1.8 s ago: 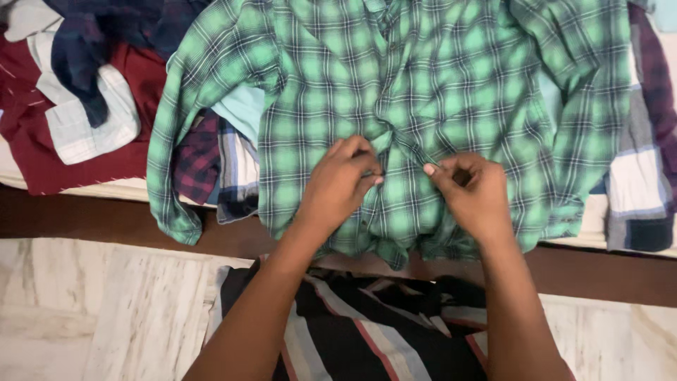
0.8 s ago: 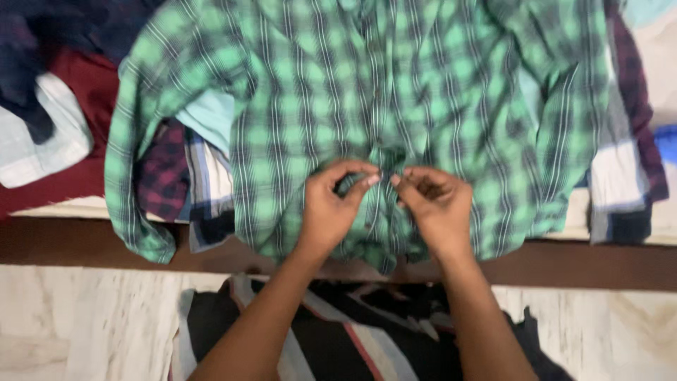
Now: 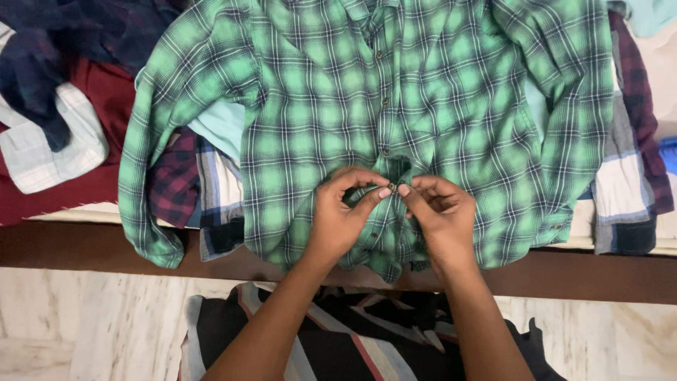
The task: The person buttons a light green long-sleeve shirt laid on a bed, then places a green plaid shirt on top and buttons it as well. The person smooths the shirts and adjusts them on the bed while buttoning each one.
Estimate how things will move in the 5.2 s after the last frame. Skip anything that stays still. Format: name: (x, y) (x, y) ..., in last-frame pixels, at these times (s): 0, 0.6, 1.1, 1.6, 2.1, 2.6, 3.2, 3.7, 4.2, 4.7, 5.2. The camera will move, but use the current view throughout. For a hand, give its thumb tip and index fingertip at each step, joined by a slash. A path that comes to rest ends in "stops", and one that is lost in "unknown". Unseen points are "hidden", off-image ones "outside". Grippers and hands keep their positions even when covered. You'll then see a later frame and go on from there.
green plaid shirt: (387, 119) (388, 124) (387, 124) (387, 121) (386, 122) (385, 124) (383, 127) (377, 129) (382, 119) (382, 119) (384, 126)
left hand: (386, 191)/(383, 182) (387, 196)/(385, 189) (392, 201)/(389, 193) (390, 196)/(386, 187) (389, 194)/(385, 188) (387, 194)/(383, 187) (386, 198)/(388, 189) (380, 199)/(400, 165) (388, 196)/(387, 193) (395, 199)/(394, 184) (387, 247)/(385, 226)
right hand: (403, 191)/(406, 185) (398, 194)/(405, 191) (400, 194)/(405, 190) (402, 192)/(404, 185) (399, 197)/(401, 188) (396, 198)/(398, 187) (396, 197)/(401, 188) (392, 206)/(396, 195) (404, 199)/(408, 195) (404, 198)/(405, 193) (410, 192)/(424, 187)

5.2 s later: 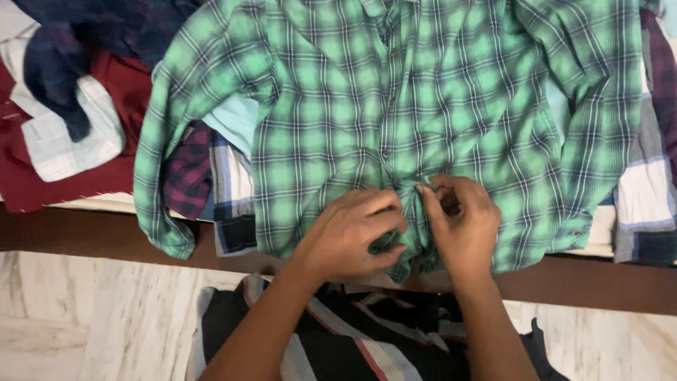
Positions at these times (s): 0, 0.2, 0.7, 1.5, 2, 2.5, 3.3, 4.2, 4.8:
green plaid shirt: (397, 119) (395, 118) (402, 102) (397, 124) (392, 138) (387, 142) (389, 143) (395, 129) (396, 129)
left hand: (396, 242)/(395, 222) (374, 243)/(386, 224) (392, 215)/(387, 209) (381, 247)/(371, 234) (382, 250)/(383, 242) (382, 256)/(380, 248) (383, 251)/(383, 244) (393, 252)/(397, 243) (383, 252)/(408, 242)
right hand: (421, 187)/(436, 182) (418, 192)/(435, 193) (408, 222)/(437, 220) (420, 253)/(423, 249) (398, 247)/(404, 246) (400, 250)/(406, 247) (394, 251)/(396, 244) (408, 256)/(415, 244) (413, 260)/(421, 254)

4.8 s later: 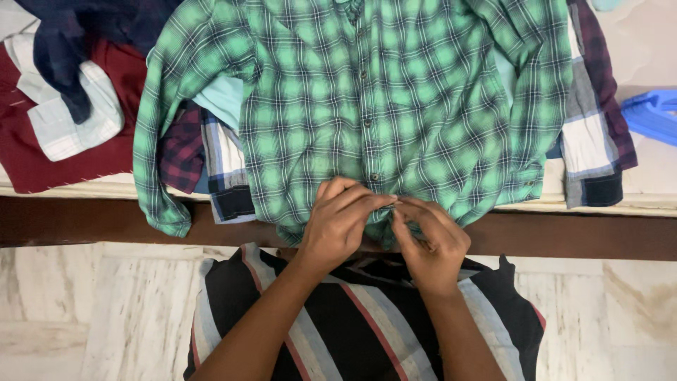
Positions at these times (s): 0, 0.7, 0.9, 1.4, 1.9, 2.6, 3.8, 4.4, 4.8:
green plaid shirt: (372, 95) (375, 84) (367, 91) (372, 81) (372, 61) (396, 37) (351, 75) (350, 78) (351, 81)
left hand: (369, 207)/(390, 195) outside outside outside outside outside (346, 172)/(346, 156) (335, 163)/(337, 151) (323, 163)/(324, 152)
right hand: (395, 211)/(401, 204) outside outside outside outside outside (354, 169)/(357, 152) (346, 184)/(365, 185) (355, 186)/(372, 189)

